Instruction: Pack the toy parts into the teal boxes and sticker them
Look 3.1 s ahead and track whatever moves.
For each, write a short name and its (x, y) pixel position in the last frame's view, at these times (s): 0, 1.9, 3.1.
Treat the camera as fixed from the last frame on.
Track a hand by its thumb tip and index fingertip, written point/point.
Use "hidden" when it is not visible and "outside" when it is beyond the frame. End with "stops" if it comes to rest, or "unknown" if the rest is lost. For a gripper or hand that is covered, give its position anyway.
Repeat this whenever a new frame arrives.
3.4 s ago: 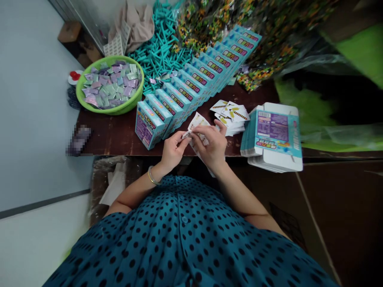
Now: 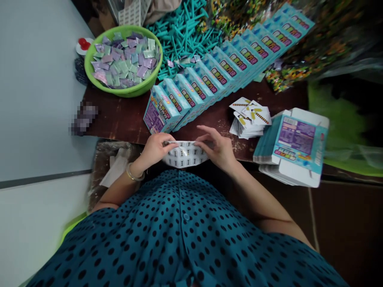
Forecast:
white sticker sheet: (184, 155) (164, 142) (166, 147)
left hand: (179, 145)/(176, 146) (162, 132)/(164, 135) (170, 137)/(171, 135)
right hand: (196, 143)/(196, 126) (186, 82)/(201, 35) (173, 136)/(171, 132)

